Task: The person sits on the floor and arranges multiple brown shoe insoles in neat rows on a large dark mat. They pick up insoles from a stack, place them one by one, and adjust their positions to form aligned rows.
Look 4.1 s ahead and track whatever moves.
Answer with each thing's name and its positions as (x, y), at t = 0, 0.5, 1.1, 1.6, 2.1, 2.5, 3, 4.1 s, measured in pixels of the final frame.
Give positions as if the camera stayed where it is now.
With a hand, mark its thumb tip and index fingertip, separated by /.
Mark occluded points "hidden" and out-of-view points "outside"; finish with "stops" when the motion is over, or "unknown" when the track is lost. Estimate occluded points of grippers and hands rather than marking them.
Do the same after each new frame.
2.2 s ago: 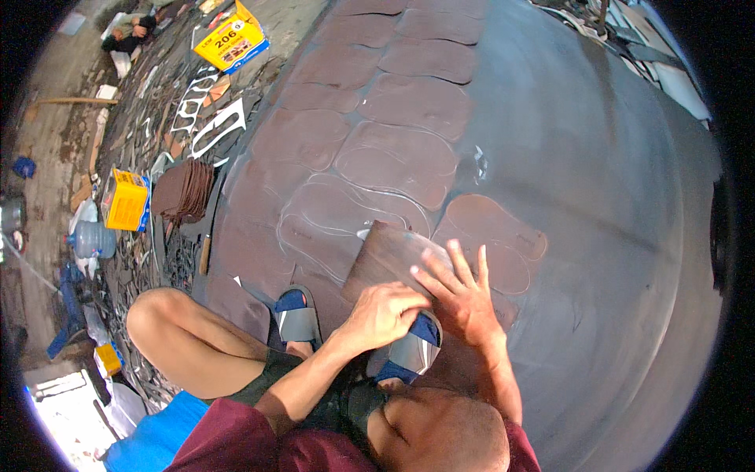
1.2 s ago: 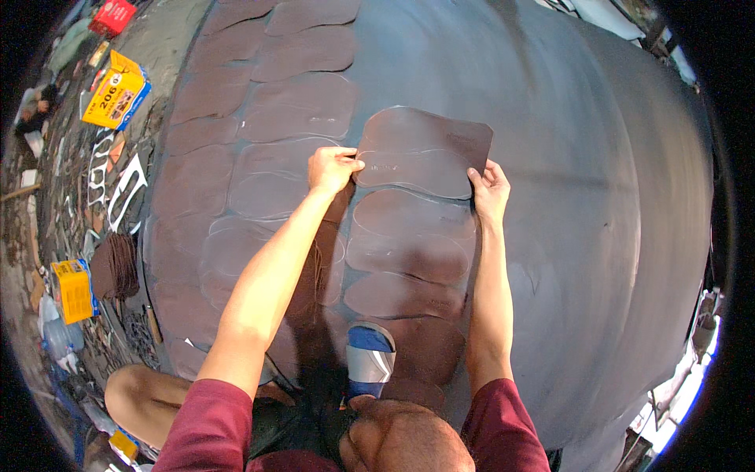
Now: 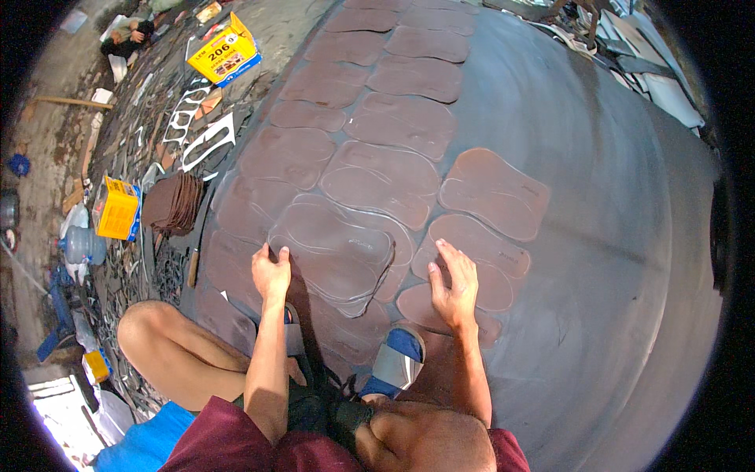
brown insole sheet: (333, 250) (337, 237) (338, 248) (345, 253) (360, 293) (609, 224) (519, 122) (514, 136)
brown insole sheet: hidden hidden hidden hidden hidden (308, 258) (308, 258) (343, 266)
left hand: (283, 251)/(265, 245) (345, 266)/(350, 248) (290, 236)/(275, 230) (366, 306)/(373, 288) (319, 271)/(317, 266) (475, 190)/(475, 167) (469, 118)/(460, 110) (319, 262)/(352, 226)
right hand: (431, 268)/(438, 244) (405, 281)/(404, 255) (423, 286)/(428, 267) (398, 301)/(377, 267) (402, 329)/(389, 311) (625, 307)/(638, 289) (555, 155)/(563, 151) (520, 198)/(534, 181)

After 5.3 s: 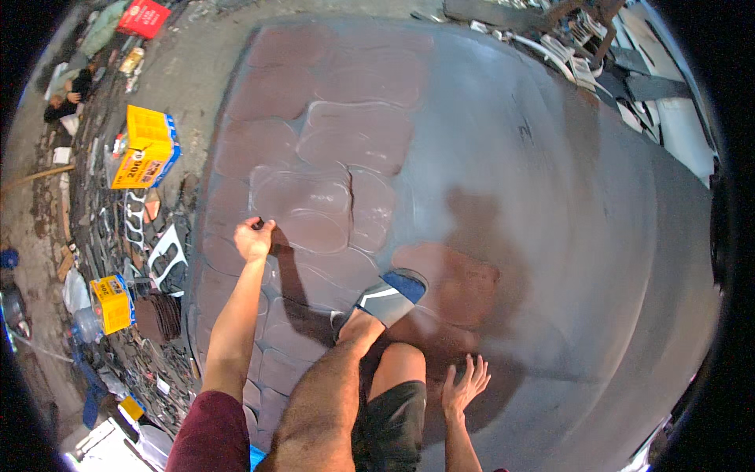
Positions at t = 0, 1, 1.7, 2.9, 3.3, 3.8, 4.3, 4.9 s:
brown insole sheet: (302, 208) (300, 207) (455, 202) (448, 205) stops
brown insole sheet: hidden hidden (294, 204) (296, 203) (372, 228) (471, 127) (464, 136) (462, 136)
left hand: (269, 223)/(254, 220) (290, 220)/(281, 196) (393, 204)/(387, 192) (256, 220)/(236, 204) (391, 268)/(400, 260) (405, 127)/(400, 120) (402, 138)/(396, 132) (299, 189)/(276, 177)
right hand: (452, 369)/(470, 357) (439, 295)/(445, 279) (490, 209)/(501, 194) (448, 297)/(464, 282) (447, 271)/(462, 254) (505, 146)/(513, 132) (494, 153)/(500, 143) (483, 236)/(503, 218)

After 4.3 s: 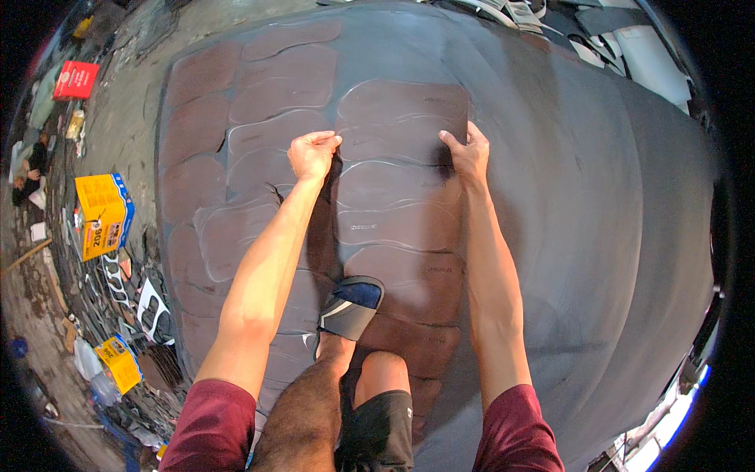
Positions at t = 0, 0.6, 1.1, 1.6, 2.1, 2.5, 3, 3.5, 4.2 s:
brown insole sheet: (232, 238) (232, 238) (236, 244) (396, 42) (404, 53) (401, 56) (401, 56) hidden hidden
brown insole sheet: hidden hidden hidden (236, 238) (236, 238) (236, 238) (236, 238) (240, 297) (396, 348)
left hand: (337, 140)/(330, 135) (247, 219)/(222, 214) (259, 237)/(251, 222) (305, 49)/(294, 30) (345, 69)/(337, 62) (369, 85)/(359, 75) (214, 209)/(186, 212) (221, 309)/(189, 282) (244, 405)/(235, 383)
right hand: (442, 132)/(448, 119) (446, 227)/(463, 204) (409, 293)/(422, 272) (480, 56)/(490, 38) (447, 46)/(460, 35) (396, 60)/(397, 32) (403, 146)/(416, 121) (406, 312)/(419, 293) (396, 375)/(402, 359)

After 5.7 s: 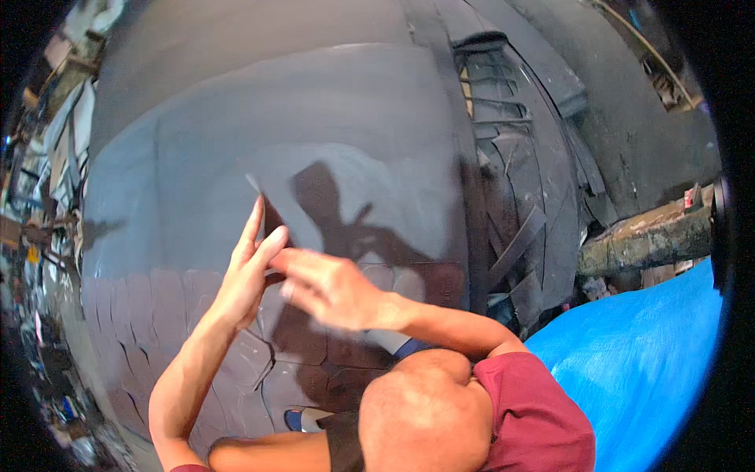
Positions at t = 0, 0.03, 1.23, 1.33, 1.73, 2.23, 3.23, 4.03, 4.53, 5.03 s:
brown insole sheet: (271, 218) (283, 230) (422, 192) stops
brown insole sheet: (245, 360) (245, 360) (245, 360) (245, 360) (245, 360) (223, 350) (278, 252) (321, 257) (338, 187) (346, 195)
left hand: (277, 251)/(249, 208) (292, 227)/(260, 186) (393, 226)/(379, 200) (416, 254)/(401, 222) (390, 264)/(369, 238) (224, 373)/(220, 380) (311, 308)/(307, 290) (262, 297)/(224, 290) (357, 255)/(344, 253) (359, 259)/(348, 268)
right hand: (303, 285)/(287, 256) (297, 306)/(280, 276) (447, 214)/(467, 187) (431, 235)/(444, 206) (439, 183)/(449, 154) (463, 167)/(464, 163) (327, 252)/(287, 217) (386, 224)/(375, 218) (372, 152)/(357, 133) (366, 165)/(355, 152)

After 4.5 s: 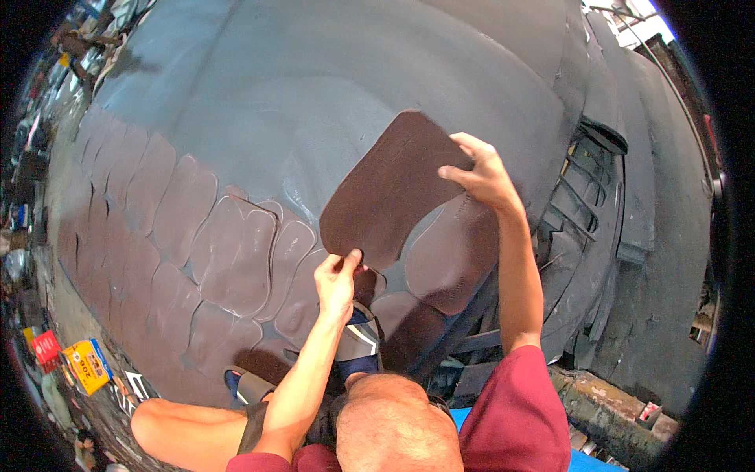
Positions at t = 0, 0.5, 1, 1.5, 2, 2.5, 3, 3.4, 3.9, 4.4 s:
brown insole sheet: (389, 189) (390, 196) (369, 205) stops
brown insole sheet: (236, 256) (236, 256) (236, 256) (228, 241) (227, 264) (217, 269) (331, 180) (281, 149) (310, 154) (314, 151)
brown insole sheet: hidden hidden hidden hidden hidden (218, 287) (240, 274) (230, 272) stops
left hand: (360, 255)/(349, 241) (359, 255)/(343, 254) (334, 260)/(327, 259) (227, 292)/(206, 282) (212, 279)/(214, 269) (192, 289)/(211, 283) (207, 301)/(190, 303) (265, 210)/(266, 195) (295, 203)/(285, 201) (301, 200)/(288, 201)
right hand: (443, 171)/(442, 141) (426, 174)/(424, 153) (381, 263)/(369, 230) (255, 283)/(217, 286) (222, 271)/(204, 263) (236, 290)/(215, 289) (408, 95)/(418, 85) (354, 88)/(366, 54) (374, 120)/(367, 102) (380, 115)/(375, 99)

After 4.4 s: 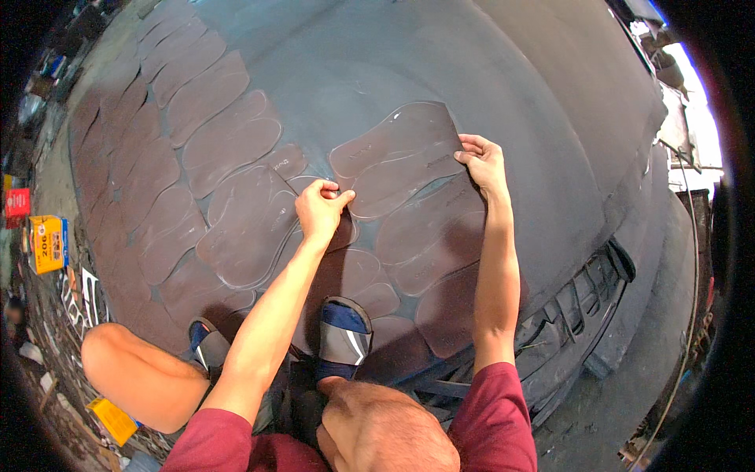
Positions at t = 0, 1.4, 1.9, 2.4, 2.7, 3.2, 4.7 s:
brown insole sheet: (248, 227) (313, 246) (327, 176) (353, 82) (345, 101) (347, 101) (319, 74)
brown insole sheet: hidden (276, 254) (236, 226) (236, 226) (236, 226) (236, 226) hidden
left hand: (349, 193)/(335, 186) (269, 248)/(266, 240) (356, 216)/(334, 181) (309, 130)/(302, 125) (306, 146)/(298, 145) (310, 148)/(305, 153) (278, 111)/(270, 111)
right hand: (457, 154)/(460, 136) (321, 241)/(324, 229) (348, 262)/(340, 249) (411, 70)/(416, 46) (390, 87)/(391, 68) (396, 90)/(396, 64) (356, 54)/(356, 38)

